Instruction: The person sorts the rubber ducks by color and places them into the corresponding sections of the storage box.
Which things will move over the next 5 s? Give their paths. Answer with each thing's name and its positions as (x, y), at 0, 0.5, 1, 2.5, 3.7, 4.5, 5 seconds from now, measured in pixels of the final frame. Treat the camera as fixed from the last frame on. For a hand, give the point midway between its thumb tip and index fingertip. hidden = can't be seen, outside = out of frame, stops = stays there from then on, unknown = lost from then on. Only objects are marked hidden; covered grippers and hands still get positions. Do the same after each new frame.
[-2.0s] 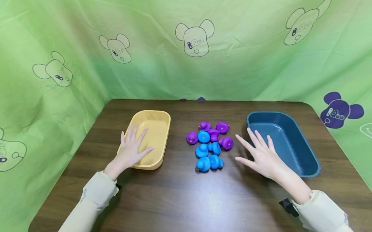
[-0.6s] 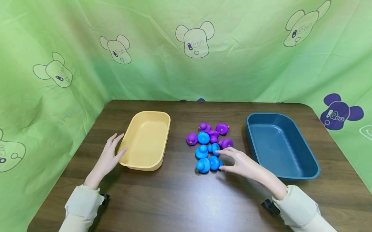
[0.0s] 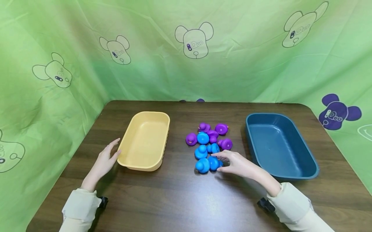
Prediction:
blue rubber duck: (214, 164) (214, 164) (214, 163) (212, 155) (185, 149) (169, 150) (162, 147)
right hand: (224, 163) (223, 163) (222, 163) (221, 155) (194, 149) (176, 150) (169, 149)

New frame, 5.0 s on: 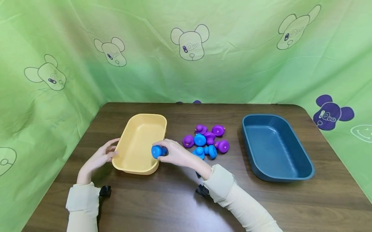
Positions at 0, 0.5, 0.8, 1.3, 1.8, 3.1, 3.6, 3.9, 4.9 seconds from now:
blue rubber duck: (158, 151) (153, 151) (127, 161) stops
right hand: (165, 151) (160, 150) (163, 150) (177, 153) (187, 158) (206, 166) (209, 168) stops

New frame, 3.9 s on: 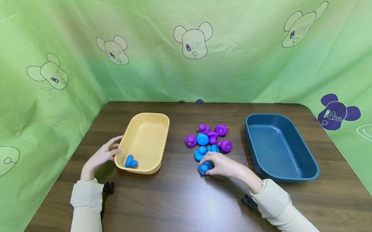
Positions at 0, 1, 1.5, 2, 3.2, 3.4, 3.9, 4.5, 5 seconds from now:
blue rubber duck: (205, 168) (205, 168) (203, 168) (199, 163) (185, 157) (182, 156) (173, 156) (163, 157) (155, 158)
right hand: (212, 169) (213, 169) (212, 169) (207, 164) (194, 157) (191, 157) (182, 157) (172, 159) (164, 159)

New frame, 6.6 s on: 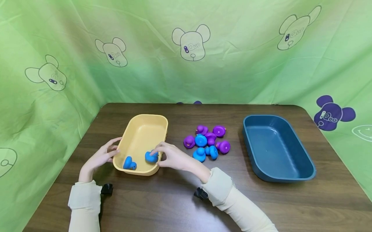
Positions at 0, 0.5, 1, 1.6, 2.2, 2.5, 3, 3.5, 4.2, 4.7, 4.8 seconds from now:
right hand: (164, 159) (172, 156) (182, 154) (192, 151) (203, 149) (208, 149) (215, 150) (219, 151) stops

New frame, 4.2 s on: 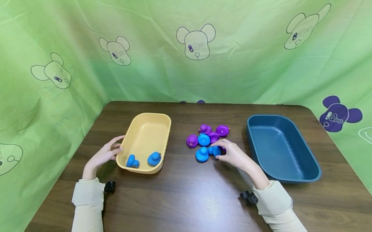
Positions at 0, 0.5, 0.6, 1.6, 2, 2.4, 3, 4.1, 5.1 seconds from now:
blue rubber duck: (215, 151) (215, 151) (215, 151) (216, 153) (215, 151) (214, 149) (206, 146) (190, 145) (173, 145)
right hand: (223, 152) (224, 152) (223, 152) (223, 153) (224, 151) (222, 149) (215, 146) (199, 146) (182, 146)

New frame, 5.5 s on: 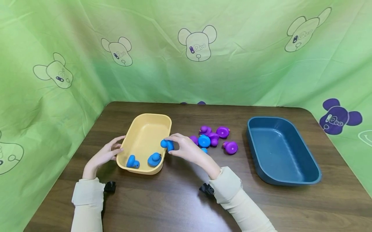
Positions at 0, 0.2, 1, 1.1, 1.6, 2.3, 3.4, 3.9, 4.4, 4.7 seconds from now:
blue rubber duck: (168, 145) (165, 144) (159, 143) (159, 143) (158, 143) (163, 134) stops
right hand: (177, 146) (174, 145) (168, 144) (167, 144) (166, 143) (175, 143) (192, 145) (200, 147) (207, 148) (209, 149)

